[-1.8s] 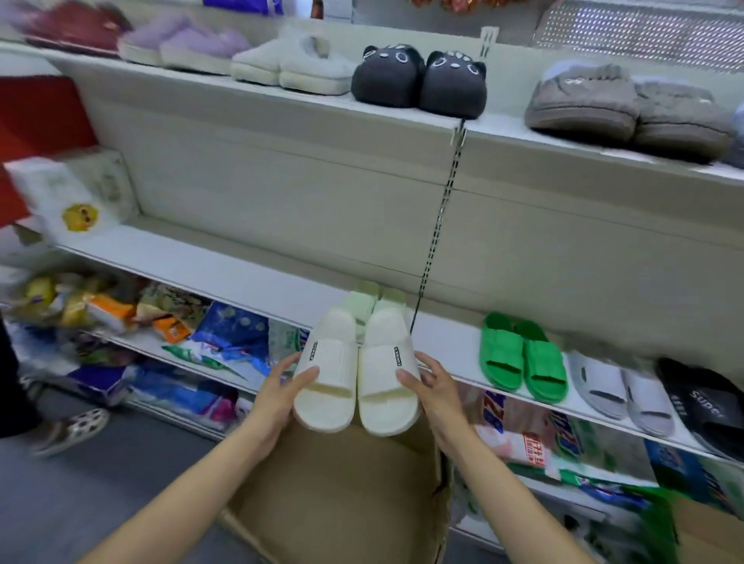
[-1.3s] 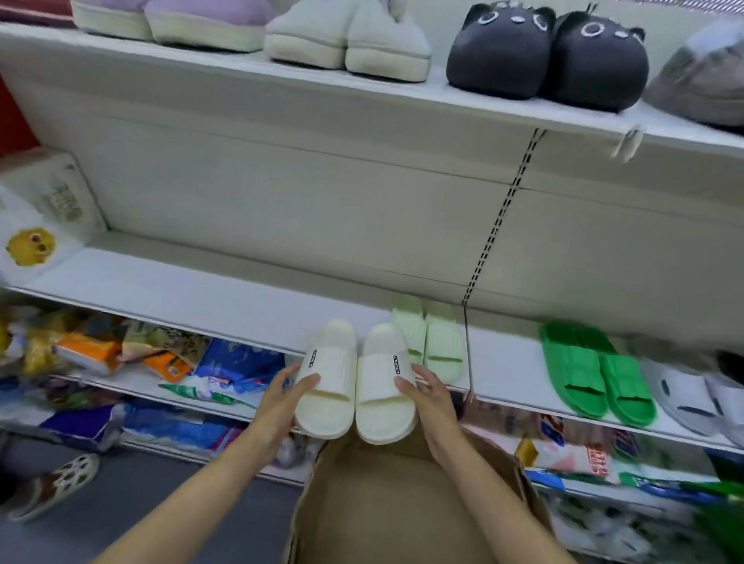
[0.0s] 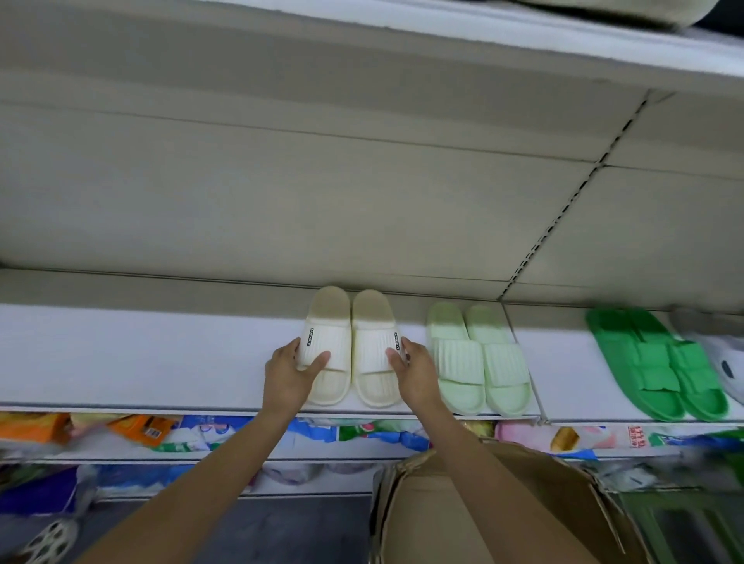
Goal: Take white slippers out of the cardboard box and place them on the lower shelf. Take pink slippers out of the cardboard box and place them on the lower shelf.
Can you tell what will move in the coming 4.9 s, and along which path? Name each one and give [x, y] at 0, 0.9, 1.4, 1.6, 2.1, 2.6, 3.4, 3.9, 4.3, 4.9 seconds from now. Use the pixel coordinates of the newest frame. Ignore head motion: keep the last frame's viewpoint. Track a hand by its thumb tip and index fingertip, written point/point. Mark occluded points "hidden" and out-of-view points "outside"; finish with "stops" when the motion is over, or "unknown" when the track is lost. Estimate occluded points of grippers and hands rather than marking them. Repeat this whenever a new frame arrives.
pair of white slide slippers: [351, 348] [365, 356] stops
left hand: [329, 353]/[313, 354] [639, 492]/[652, 457] outside outside outside outside outside outside outside outside
right hand: [390, 349]/[400, 347] [694, 517]/[695, 470] outside outside outside outside outside outside outside outside

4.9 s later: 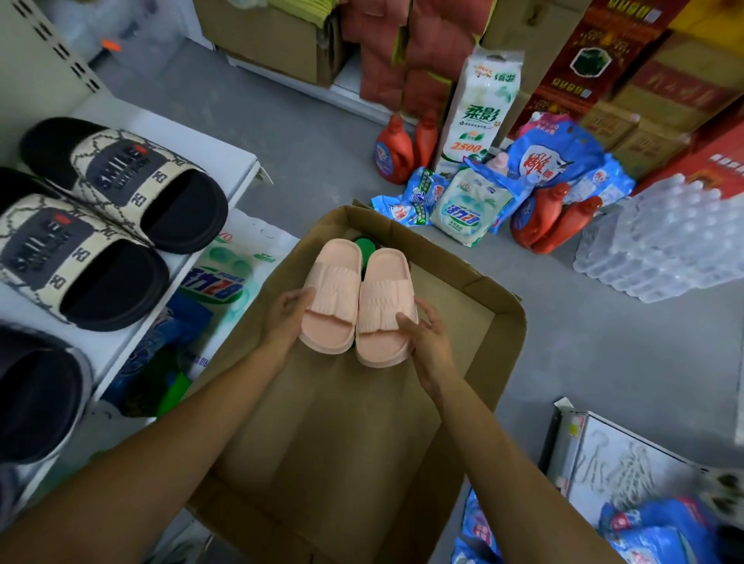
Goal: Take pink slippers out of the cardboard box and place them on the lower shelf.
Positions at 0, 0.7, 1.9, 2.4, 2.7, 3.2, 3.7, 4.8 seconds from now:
pair of pink slide slippers: [358, 302] outside hidden hidden hidden hidden hidden hidden
left hand: [314, 290]/[307, 295] outside unknown
right hand: [395, 315]/[410, 300] outside/[430, 484] unknown

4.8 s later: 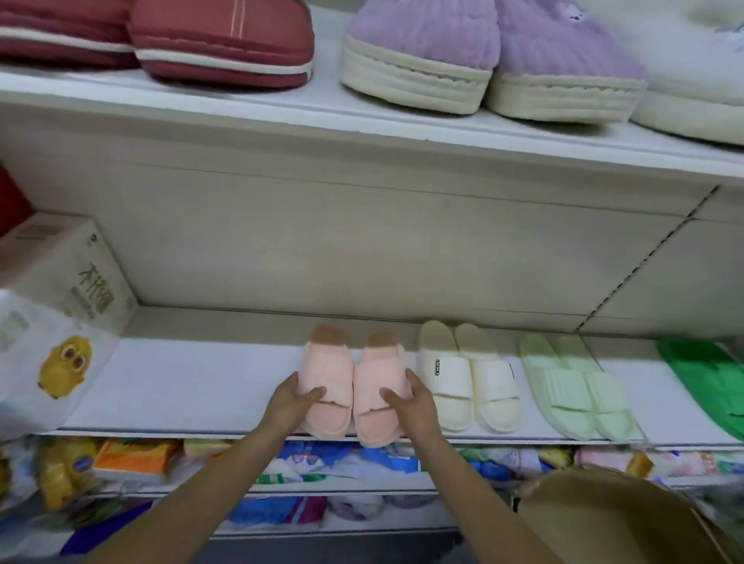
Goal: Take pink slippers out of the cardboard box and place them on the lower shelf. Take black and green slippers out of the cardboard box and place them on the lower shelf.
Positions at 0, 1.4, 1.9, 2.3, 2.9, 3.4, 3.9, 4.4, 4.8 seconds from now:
pair of pink slide slippers: [353, 386] [344, 363] stops
left hand: [322, 391]/[315, 384] outside outside outside outside outside outside outside outside
right hand: [383, 389]/[408, 371] outside outside outside outside outside outside outside outside

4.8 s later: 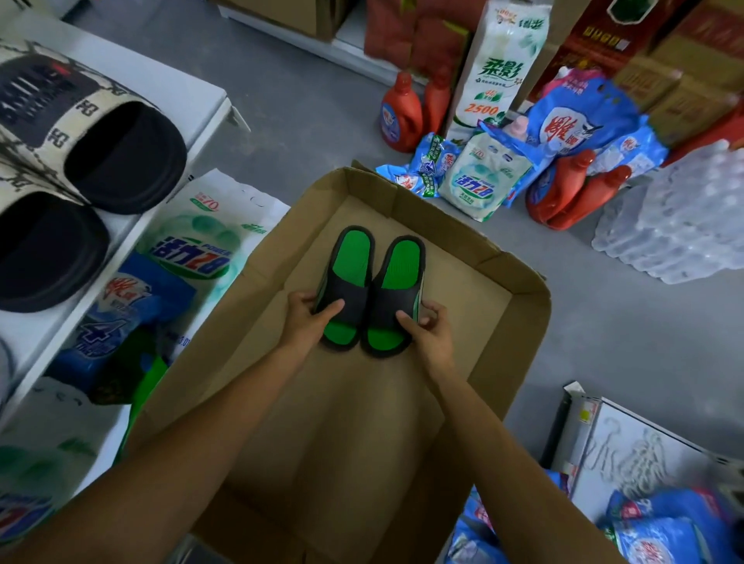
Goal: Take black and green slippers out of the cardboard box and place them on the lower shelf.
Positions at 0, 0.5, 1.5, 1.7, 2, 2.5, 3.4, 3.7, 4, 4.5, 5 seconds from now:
pair of black and green slippers: [371, 292] [383, 346] hidden hidden hidden hidden hidden hidden hidden hidden hidden
left hand: [344, 305]/[319, 302] [344, 356]/[321, 343] unknown
right hand: [399, 319]/[418, 308] [431, 372]/[446, 343] unknown

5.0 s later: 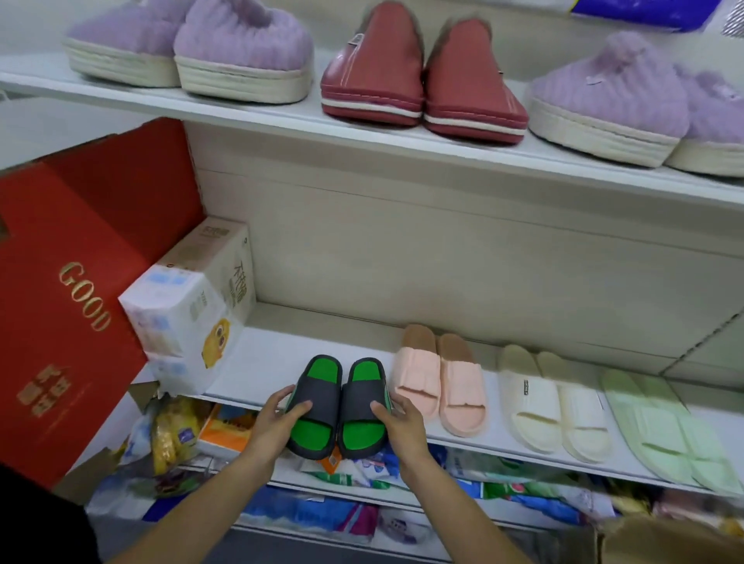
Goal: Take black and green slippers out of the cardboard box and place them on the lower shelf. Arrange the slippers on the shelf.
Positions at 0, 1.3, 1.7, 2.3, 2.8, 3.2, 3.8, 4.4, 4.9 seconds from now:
pair of black and green slippers: [338, 407] [334, 351] stops
pair of purple plush slippers: [189, 49] [189, 49] [189, 49] [212, 50] [239, 54] [242, 58] [227, 59] stops
left hand: [309, 403]/[298, 388] [307, 324]/[315, 304] [273, 192]/[284, 160] [153, 46]/outside [178, 58]/[161, 19] [169, 60]/[158, 23] [383, 113]/[393, 53] [390, 107]/[395, 41] [390, 100]/[404, 40]
right hand: [373, 406]/[384, 395] [351, 339]/[356, 318] [354, 216]/[354, 174] [206, 64]/[236, 12] [250, 65]/[251, 45] [248, 66]/[252, 62] [452, 109]/[460, 59] [461, 113]/[475, 61] [467, 110]/[478, 63]

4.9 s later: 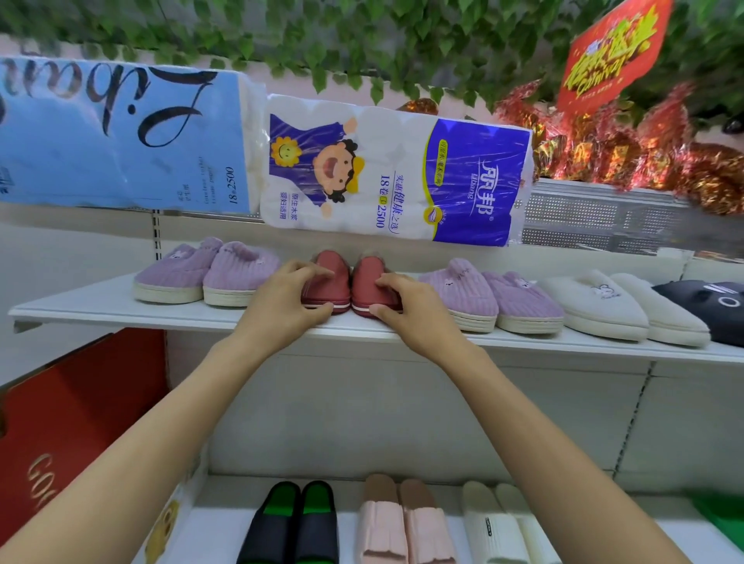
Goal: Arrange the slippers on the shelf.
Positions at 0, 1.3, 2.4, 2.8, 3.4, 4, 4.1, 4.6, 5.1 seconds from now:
pair of dark red slippers: [351, 284] [300, 282] [300, 282] [300, 282] [300, 282] [300, 282] [300, 282] hidden hidden
pair of purple plush slippers: [492, 299] [464, 294] [426, 289] stops
pair of white plush slippers: [624, 308] [624, 308] [619, 302] [614, 303] [604, 304] stops
pair of black cat-face slippers: [707, 309] [707, 309] [707, 309] [707, 309] [707, 309] [721, 312] [724, 311] outside outside
left hand: [328, 307]/[333, 275] [482, 320]/[480, 291] [633, 330]/[629, 307] [632, 330]/[629, 309] outside outside outside outside outside
right hand: [375, 309]/[378, 283] [518, 318]/[516, 297] [680, 329]/[673, 304] [679, 329]/[671, 305] outside outside outside outside outside

